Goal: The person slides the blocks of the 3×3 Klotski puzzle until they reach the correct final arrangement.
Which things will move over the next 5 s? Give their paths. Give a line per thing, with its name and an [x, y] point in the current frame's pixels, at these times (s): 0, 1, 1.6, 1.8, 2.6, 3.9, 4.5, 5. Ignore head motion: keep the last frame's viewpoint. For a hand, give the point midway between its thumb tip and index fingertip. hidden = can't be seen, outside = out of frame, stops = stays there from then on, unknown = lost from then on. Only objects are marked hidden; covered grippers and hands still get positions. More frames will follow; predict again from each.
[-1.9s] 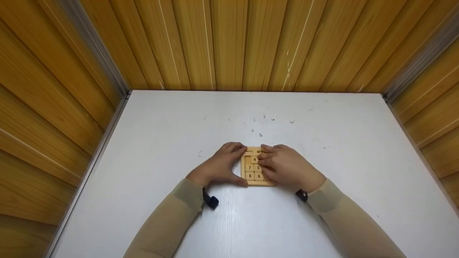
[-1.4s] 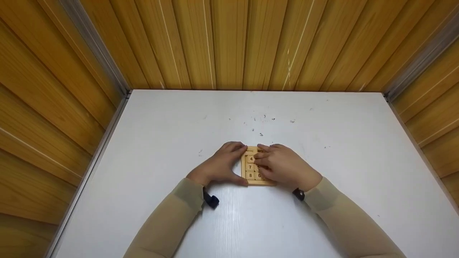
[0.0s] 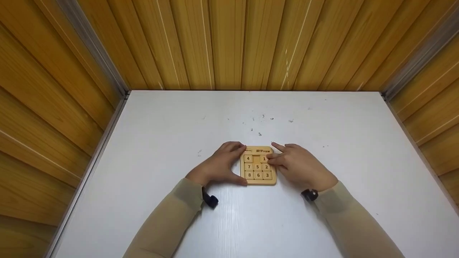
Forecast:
right hand: [274, 165] [272, 165] [270, 165] [269, 166] [267, 165] [275, 175] stops

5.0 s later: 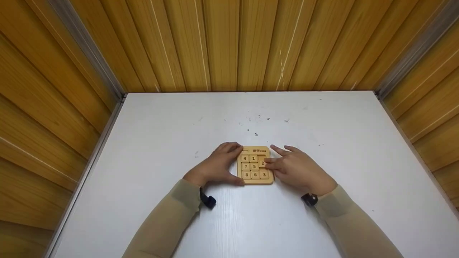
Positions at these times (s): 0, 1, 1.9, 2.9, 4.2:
right hand: [272, 171] [269, 170] [273, 184] [271, 177] [268, 177]

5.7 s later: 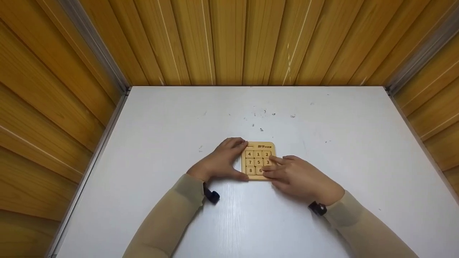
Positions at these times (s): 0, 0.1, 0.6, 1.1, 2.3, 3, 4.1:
right hand: [271, 181] [272, 181] [276, 181] [276, 180] [262, 181] [264, 182] [270, 180]

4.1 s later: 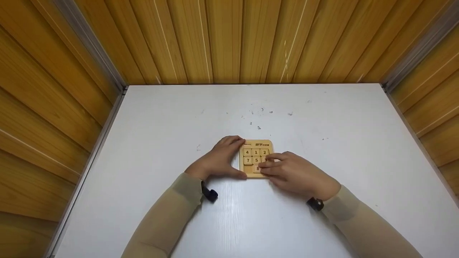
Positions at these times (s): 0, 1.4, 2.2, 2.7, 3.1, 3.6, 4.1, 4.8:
right hand: [268, 178] [256, 170] [257, 176] [258, 177] [258, 163] [255, 160] [256, 161] [256, 165]

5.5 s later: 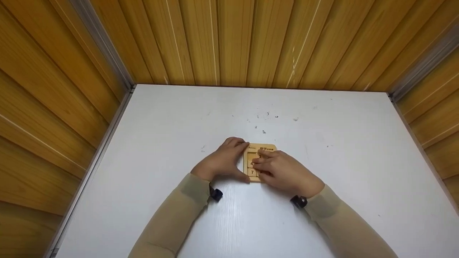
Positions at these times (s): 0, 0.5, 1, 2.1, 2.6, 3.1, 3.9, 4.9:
right hand: [260, 172] [261, 170] [268, 164] [265, 166] [262, 168] [259, 170] [277, 166] [275, 169]

